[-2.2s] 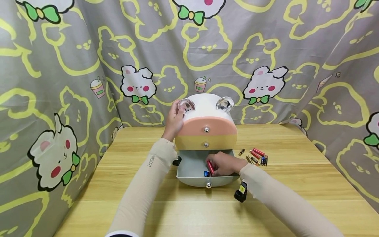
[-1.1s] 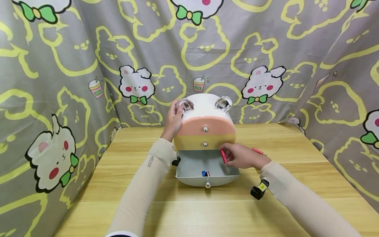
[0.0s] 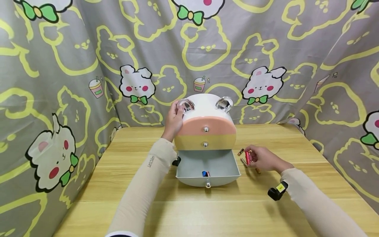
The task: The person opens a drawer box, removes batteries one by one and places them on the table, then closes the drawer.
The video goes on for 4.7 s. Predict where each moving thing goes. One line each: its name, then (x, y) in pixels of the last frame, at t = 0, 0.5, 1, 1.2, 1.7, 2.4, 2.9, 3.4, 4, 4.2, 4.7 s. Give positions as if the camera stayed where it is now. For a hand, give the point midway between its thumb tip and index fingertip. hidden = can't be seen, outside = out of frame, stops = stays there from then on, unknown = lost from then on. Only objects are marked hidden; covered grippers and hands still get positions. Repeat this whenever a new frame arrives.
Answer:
red battery: (248, 157) (251, 165) (251, 168) stops
dark red and silver battery: (208, 174) (208, 174) (208, 174) (208, 174) (208, 174) (208, 174) (208, 174) (208, 173) (208, 170) (208, 167) (210, 163)
right hand: (248, 159) (251, 167) (252, 172) (251, 171) (251, 171) (227, 158) (209, 173) (209, 175) (209, 174) (208, 171) (209, 166)

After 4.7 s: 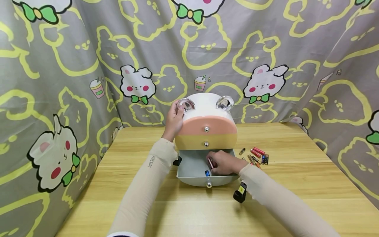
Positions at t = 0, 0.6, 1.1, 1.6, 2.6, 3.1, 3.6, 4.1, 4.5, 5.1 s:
dark red and silver battery: (210, 163) (218, 157) (227, 153) (244, 152) (264, 166) (263, 168) stops
right hand: (210, 166) (218, 159) (227, 156) (245, 154) (264, 170) (265, 171) (263, 165) (242, 156) (223, 159) (208, 175)

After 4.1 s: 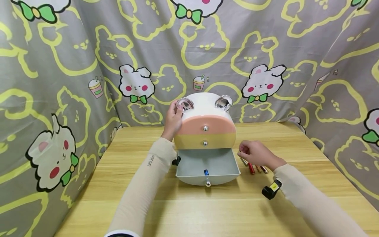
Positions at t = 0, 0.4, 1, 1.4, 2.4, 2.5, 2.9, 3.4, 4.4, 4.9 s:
blue and black battery: (206, 172) (206, 172) (206, 172) (206, 166) (210, 163) (211, 162) (214, 159) (222, 156) (256, 156) (269, 163)
right hand: (241, 155) (222, 158) (207, 174) (204, 173) (210, 166) (211, 165) (214, 162) (223, 158) (255, 158) (269, 166)

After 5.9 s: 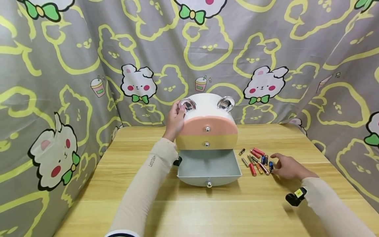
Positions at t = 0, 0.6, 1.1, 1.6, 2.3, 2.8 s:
gray-green drawer with silver knob: (209, 171) (206, 171) (205, 171) (204, 171) (208, 164) (207, 159)
right hand: (273, 165) (243, 183) (233, 201) (197, 193) (204, 178) (203, 168)

